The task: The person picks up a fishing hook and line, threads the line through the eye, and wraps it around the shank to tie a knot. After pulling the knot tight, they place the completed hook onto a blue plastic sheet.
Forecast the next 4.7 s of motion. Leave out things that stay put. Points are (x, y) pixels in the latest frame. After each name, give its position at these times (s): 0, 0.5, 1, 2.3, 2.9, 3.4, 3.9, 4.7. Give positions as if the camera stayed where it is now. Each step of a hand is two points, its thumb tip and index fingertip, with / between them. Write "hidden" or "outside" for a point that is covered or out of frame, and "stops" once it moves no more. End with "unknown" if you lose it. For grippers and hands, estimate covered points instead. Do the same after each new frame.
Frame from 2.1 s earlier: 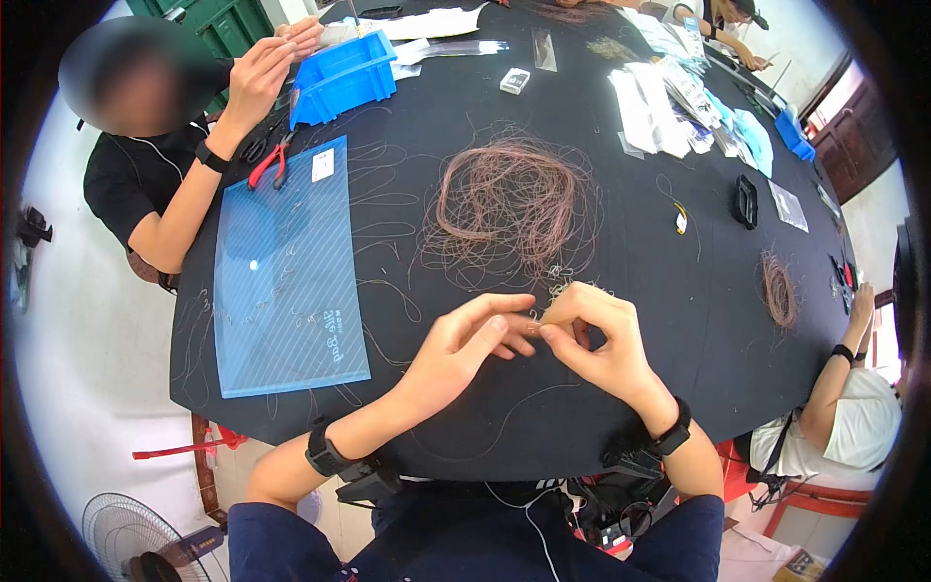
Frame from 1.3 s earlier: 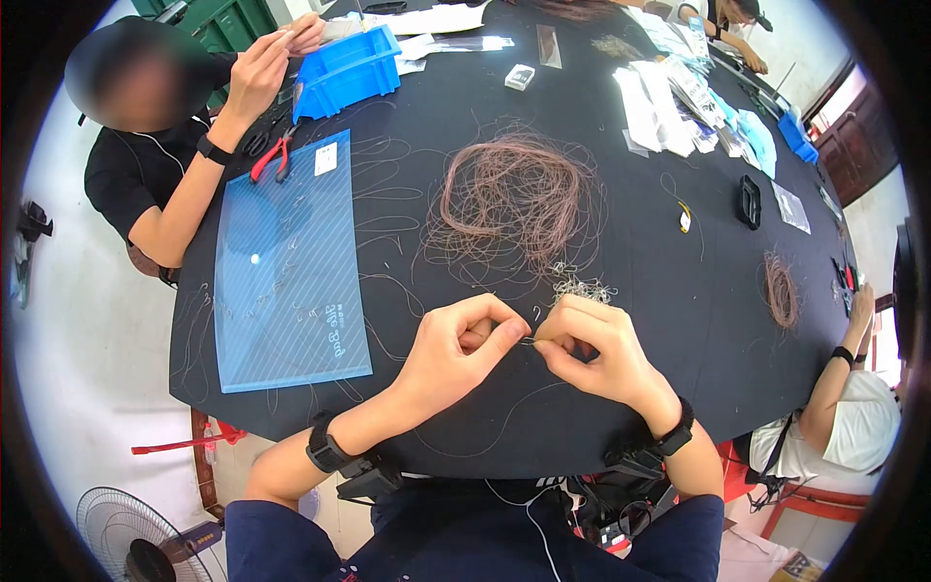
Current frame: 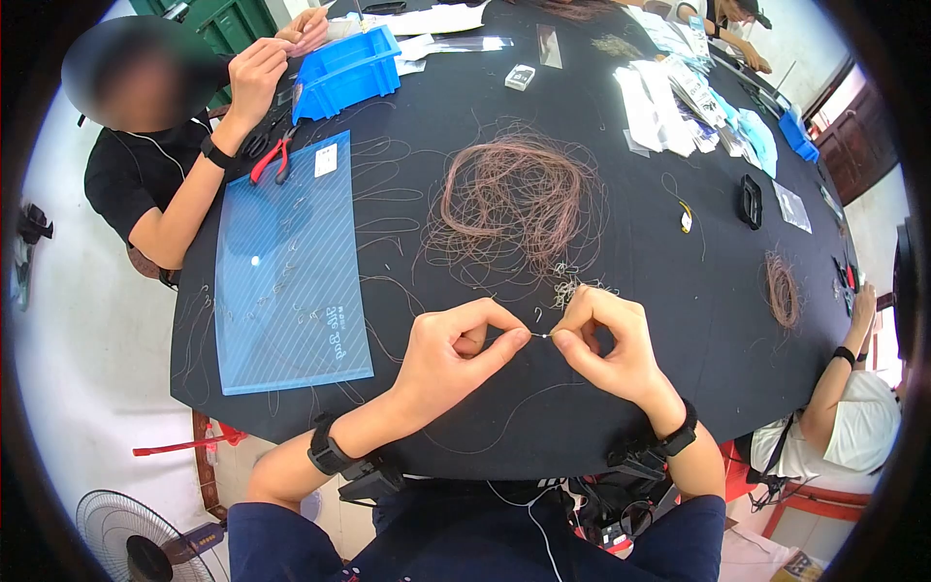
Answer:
small metal fishing hook: (538, 335) (541, 355) (527, 343) (528, 341) (526, 346) (521, 346) (525, 350) (525, 356)
thin brown fishing line strand: (512, 413) (489, 437) (545, 430) (561, 362) (558, 347) (554, 347) (554, 352) (528, 358)
left hand: (519, 337)/(514, 334) (524, 355)/(533, 350) (511, 344)/(513, 331) (512, 343)/(510, 335) (507, 347)/(516, 339) (501, 348)/(510, 343) (508, 352)/(510, 349) (505, 359)/(508, 353)
right hand: (557, 333)/(566, 338) (484, 425)/(455, 369) (533, 363)/(505, 316) (595, 316)/(579, 315) (581, 327)/(579, 329) (583, 341)/(594, 345) unknown

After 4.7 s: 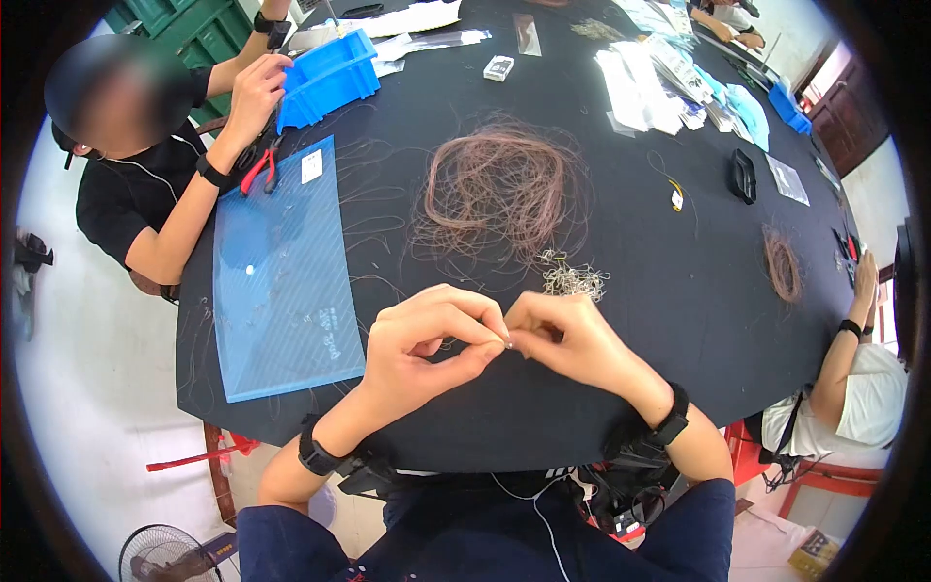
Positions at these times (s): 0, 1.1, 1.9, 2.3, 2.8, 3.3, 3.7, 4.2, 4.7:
small metal fishing hook: (509, 345) (520, 368) (502, 339) (516, 332) (516, 356) (522, 346) (515, 357) (509, 343) (504, 333)
thin brown fishing line strand: (515, 346) (536, 333) (518, 328) (542, 306) (523, 330) (545, 312) (526, 323) (503, 370) (522, 351)
left hand: (490, 349)/(491, 342) (500, 371)/(499, 367) (491, 347)/(481, 343) (492, 348)/(490, 346) (499, 367)/(502, 362) (497, 362)/(497, 358) (500, 364)/(500, 360) (498, 347)/(492, 343) (487, 338)/(486, 334)
right hand: (508, 341)/(513, 333) (549, 320)/(550, 310) (534, 332)/(537, 329) (563, 285)/(563, 281) (533, 315)/(536, 312) (559, 292)/(559, 290) (542, 317)/(540, 312) (509, 392)/(506, 384) (533, 389)/(535, 386)

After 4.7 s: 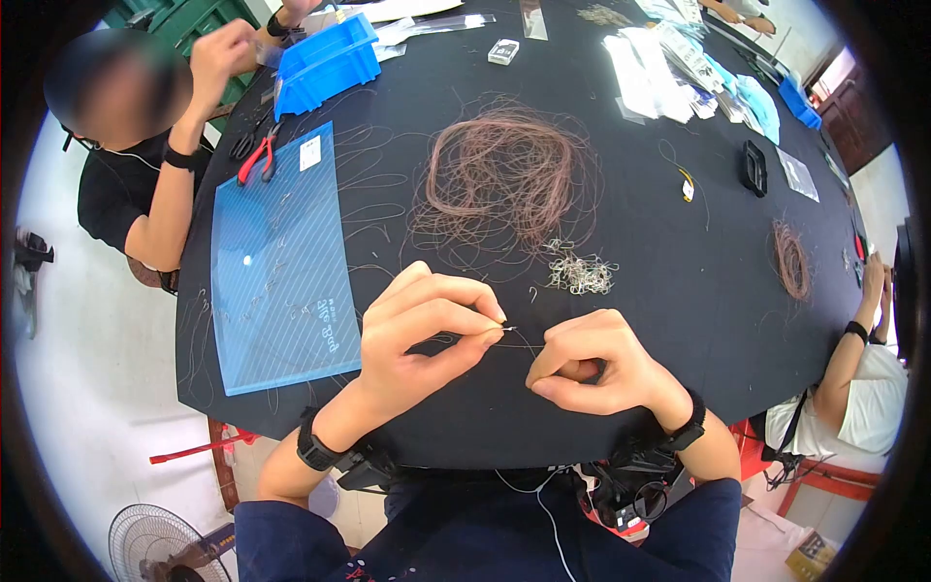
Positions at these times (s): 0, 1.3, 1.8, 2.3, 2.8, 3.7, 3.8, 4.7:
small metal fishing hook: (508, 329) (511, 332) (530, 356) (512, 335) (522, 366) (512, 326) (514, 328) (529, 352)
thin brown fishing line strand: (527, 348) (509, 357) (544, 316) (565, 319) (519, 345) (520, 382) (530, 380) (567, 331)
left hand: (489, 334)/(488, 330) (491, 331)/(487, 329) (512, 358)/(510, 358) (497, 344)/(494, 342) (505, 371)/(504, 364) (494, 329)/(492, 329) (495, 331)/(495, 331) (510, 356)/(510, 350)
right hand: (538, 387)/(540, 385) (514, 392)/(517, 384) (551, 289)/(549, 289) (613, 289)/(610, 289) (521, 331)/(528, 331) (535, 421)/(535, 419) (546, 416)/(544, 415) (580, 362)/(576, 355)

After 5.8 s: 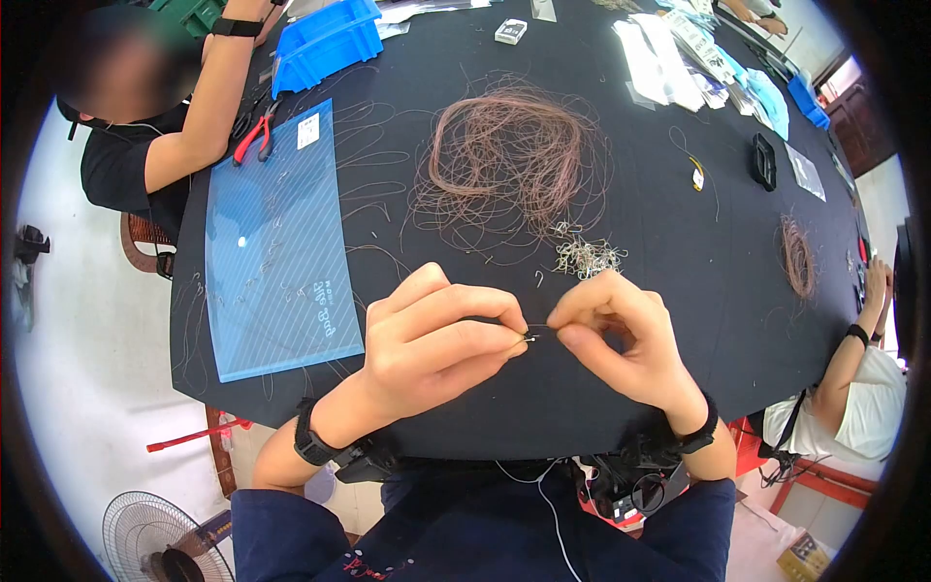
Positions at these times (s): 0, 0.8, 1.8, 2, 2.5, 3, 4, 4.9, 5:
small metal fishing hook: (532, 336) (537, 350) (529, 347) (522, 334) (532, 349) (510, 323) (536, 346) (524, 317) (526, 318)
thin brown fishing line strand: (541, 324) (534, 327) (528, 336) (536, 329) (533, 337) (553, 304) (533, 334) (548, 301) (549, 299)
left hand: (510, 343)/(507, 336) (521, 352)/(515, 347) (512, 351)/(507, 345) (506, 334)/(505, 329) (512, 353)/(512, 345) (495, 332)/(490, 327) (518, 351)/(518, 343) (492, 329)/(490, 324) (491, 329)/(487, 327)
right hand: (558, 334)/(559, 323) (538, 318)/(540, 318) (524, 359)/(529, 350) (522, 385)/(522, 377) (524, 356)/(524, 350) (584, 288)/(579, 279) (518, 358)/(517, 353) (560, 297)/(565, 301) (566, 290)/(565, 295)

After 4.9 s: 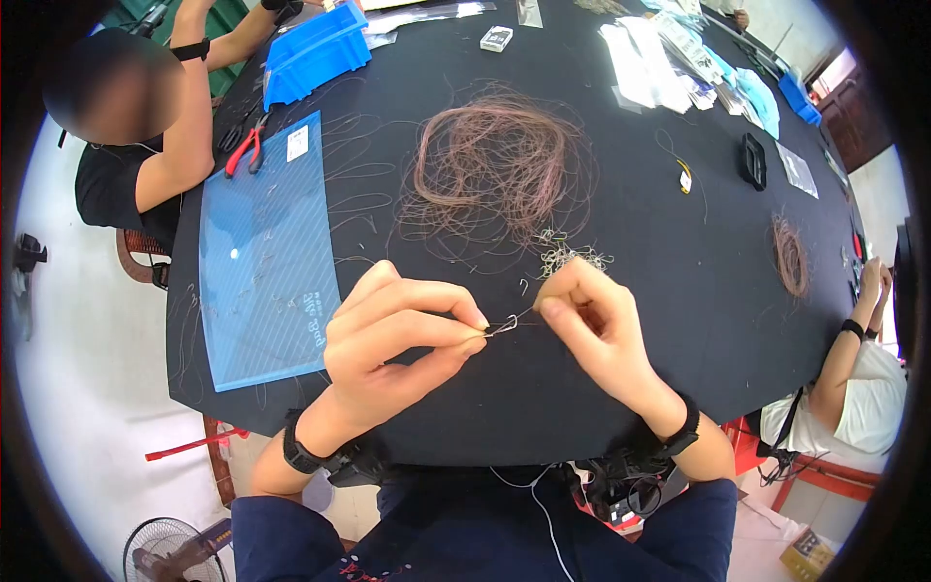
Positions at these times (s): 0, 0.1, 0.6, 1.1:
small metal fishing hook: (503, 327) (505, 328) (490, 338) (503, 346)
right hand: (542, 305)/(547, 309) (547, 299)/(547, 303) (561, 308)/(557, 294) (555, 308)/(562, 293)

